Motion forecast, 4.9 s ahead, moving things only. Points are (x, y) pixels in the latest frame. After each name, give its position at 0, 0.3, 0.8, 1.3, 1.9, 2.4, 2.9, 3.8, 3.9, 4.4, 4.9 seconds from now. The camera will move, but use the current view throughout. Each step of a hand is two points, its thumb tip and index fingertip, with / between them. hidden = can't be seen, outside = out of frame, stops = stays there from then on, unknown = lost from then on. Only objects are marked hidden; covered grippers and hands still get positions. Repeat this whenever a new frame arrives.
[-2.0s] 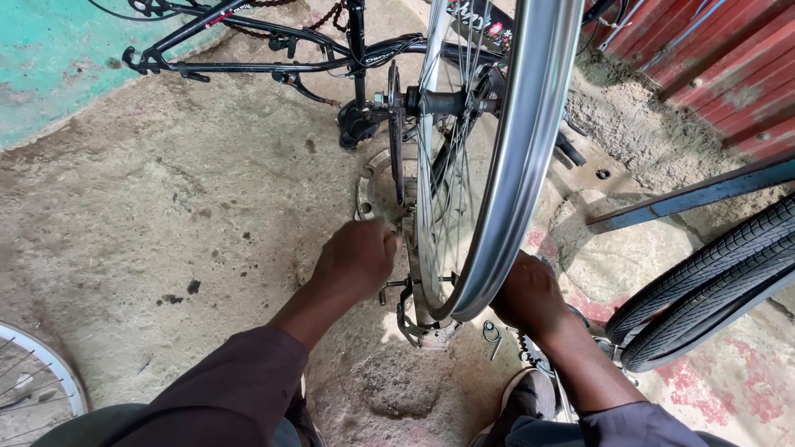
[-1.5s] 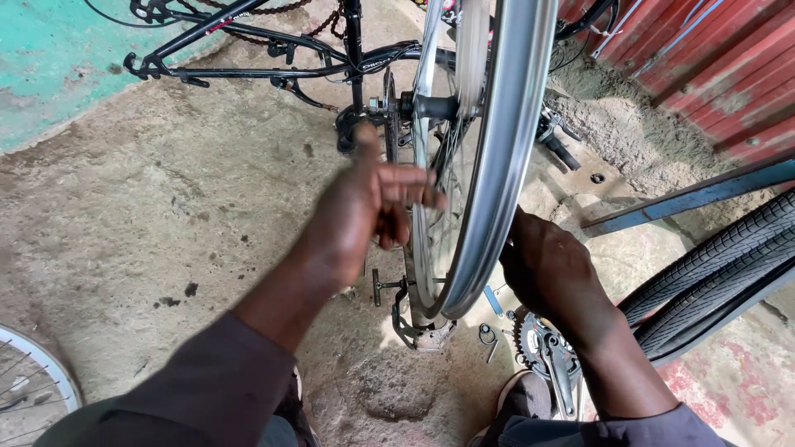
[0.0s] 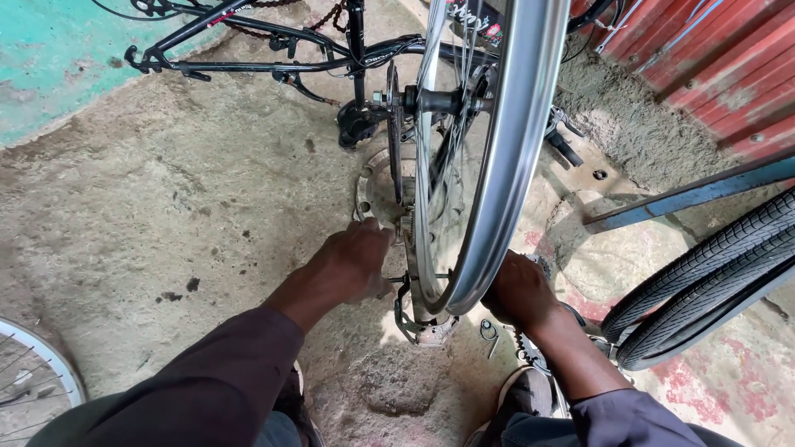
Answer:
left hand: (384, 287)/(385, 246) (408, 223)/(401, 210) (415, 194)/(412, 192) (413, 188)/(416, 188) (419, 192)/(414, 194) (420, 194)/(410, 199) (419, 198)/(411, 204) (425, 200)/(413, 206) (423, 202)/(413, 206) (419, 195)/(421, 210) (443, 216)/(429, 223)
right hand: (480, 279)/(485, 274) (478, 285)/(487, 278) (474, 293)/(486, 294) (478, 292)/(489, 293) (488, 283)/(497, 281) (487, 287)/(494, 280) (485, 286)/(492, 281) (487, 283)/(495, 283) (489, 284)/(496, 285) (496, 276)/(505, 276) (493, 271)/(504, 269)

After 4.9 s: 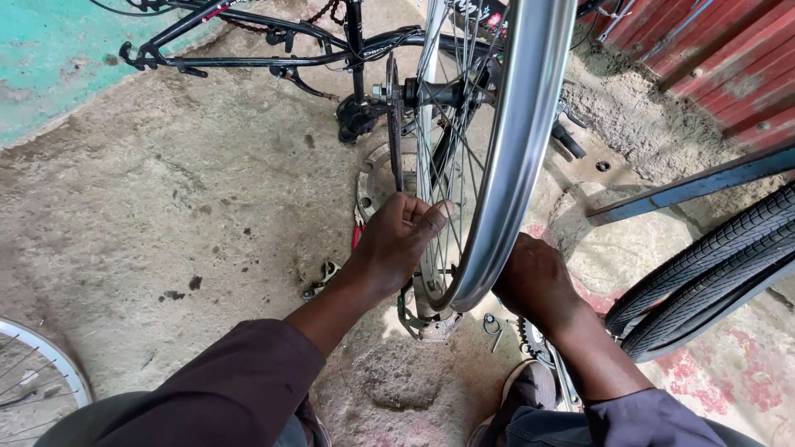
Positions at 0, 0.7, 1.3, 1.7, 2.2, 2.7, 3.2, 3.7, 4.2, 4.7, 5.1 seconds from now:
left hand: (442, 211)/(428, 219) (392, 152)/(426, 188) (410, 198)/(414, 208) (396, 212)/(403, 216) (396, 217)/(403, 223) (401, 219)/(406, 223) (407, 206)/(425, 224) (411, 211)/(418, 220) (425, 218)/(421, 227) (415, 220)/(423, 226) (416, 216)/(431, 228)
right hand: (494, 265)/(506, 263) (492, 261)/(500, 260) (482, 283)/(492, 277) (475, 298)/(478, 296) (474, 295)/(476, 292) (485, 276)/(487, 274) (482, 278)/(484, 275) (475, 275)/(478, 272) (470, 271)/(474, 268) stops

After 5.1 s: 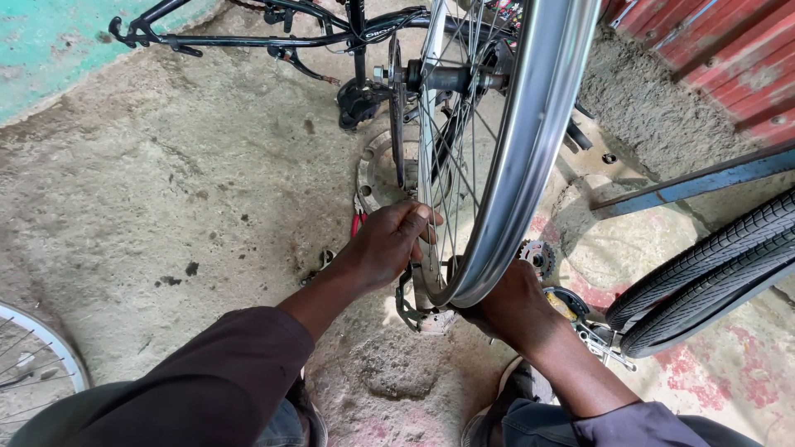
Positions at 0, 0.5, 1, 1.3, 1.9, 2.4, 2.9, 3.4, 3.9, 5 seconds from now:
silver spoked bicycle wheel without tire: (492, 114) (494, 114) (519, 117) (530, 118) (522, 119) (502, 115) (520, 118) (536, 116) (535, 116) (514, 119)
small round metal spoke wrench: hidden (465, 249) (472, 254) (466, 257) (474, 247) (466, 241) (454, 258) (461, 258) (459, 258) (448, 257)
left hand: (421, 209)/(436, 221) (432, 218)/(420, 204) (440, 229)/(446, 247) (441, 246)/(443, 253) (434, 212)/(440, 249) (416, 247)/(436, 240) (424, 257)/(440, 248) (435, 260)/(444, 248) (436, 259)/(446, 246) (449, 273)/(444, 255)
right hand: (468, 268)/(472, 265) (466, 266)/(469, 265) (462, 263)/(466, 261) (460, 262)/(464, 261) (459, 260)/(462, 259) (463, 258)/(465, 258) (457, 257)/(460, 257) (454, 257)/(456, 258) (455, 255)/(456, 256) (462, 247)/(460, 250)

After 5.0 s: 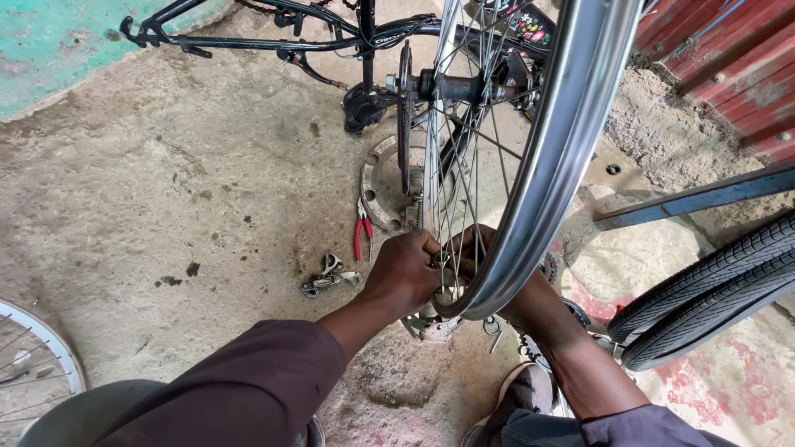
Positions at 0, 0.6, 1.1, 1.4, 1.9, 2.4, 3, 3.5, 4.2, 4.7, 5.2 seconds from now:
silver spoked bicycle wheel without tire: (511, 124) (507, 122) (486, 113) (490, 109) (494, 121) (494, 121) (502, 120) (488, 121) (499, 115) stops
small round metal spoke wrench: (442, 258) (468, 247) hidden hidden hidden hidden hidden hidden hidden hidden hidden
left hand: (443, 274)/(439, 256) (431, 259)/(433, 248) (419, 212)/(428, 210) (432, 191)/(461, 224) (382, 200)/(403, 201) (402, 223)/(420, 227) (415, 208)/(431, 212) (404, 191)/(415, 186) (390, 194)/(398, 187) (417, 201)/(429, 199) (417, 182)/(429, 178)
right hand: (457, 249)/(454, 252) (460, 219)/(453, 227) (483, 229)/(474, 236) (517, 255)/(510, 268) (477, 296)/(483, 303) (476, 319)/(482, 307) (480, 298)/(482, 294) (491, 299)/(496, 295) (470, 338)/(496, 308) (479, 333)/(504, 314) (480, 334)/(496, 307)

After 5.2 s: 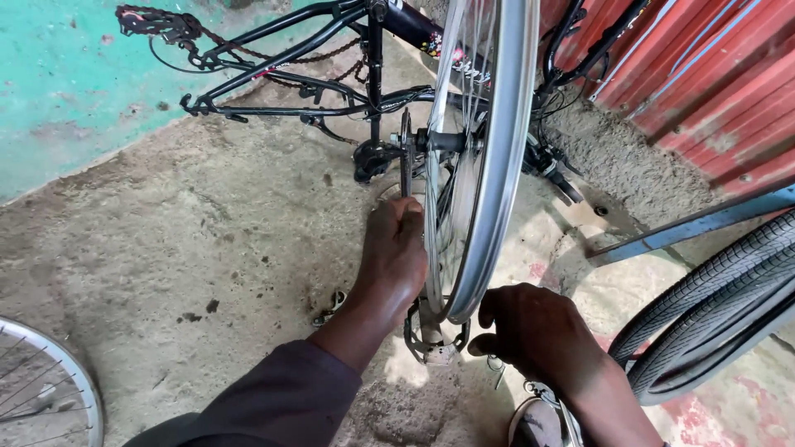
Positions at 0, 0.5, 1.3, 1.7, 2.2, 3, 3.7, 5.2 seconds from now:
left hand: (414, 211)/(424, 209) (409, 199)/(423, 239) (426, 214)/(430, 224) (448, 211)/(447, 169) (424, 219)/(443, 219) (400, 202)/(439, 239) (424, 234)/(427, 237) (410, 245)/(415, 253)
right hand: (476, 349)/(490, 324) (477, 355)/(489, 332) (462, 354)/(484, 337) (453, 348)/(485, 330) (455, 358)/(483, 345) (458, 361)/(485, 345) (465, 340)/(470, 337) (481, 275)/(486, 251)

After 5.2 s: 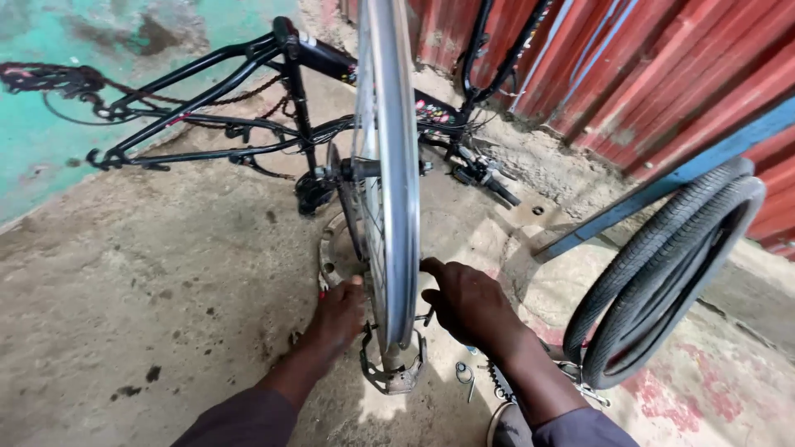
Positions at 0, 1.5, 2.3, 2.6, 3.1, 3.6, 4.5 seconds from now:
left hand: (349, 277)/(359, 283) (340, 246)/(348, 238) (351, 311)/(356, 314) (356, 295)/(357, 310) (357, 294)/(357, 288) (349, 279)/(357, 279) (352, 254)/(360, 281)
right hand: (424, 296)/(426, 271) (428, 263)/(427, 245) (414, 309)/(420, 308) (432, 288)/(446, 288) (418, 304)/(434, 299) (487, 276)/(503, 269) (437, 291)/(434, 270)

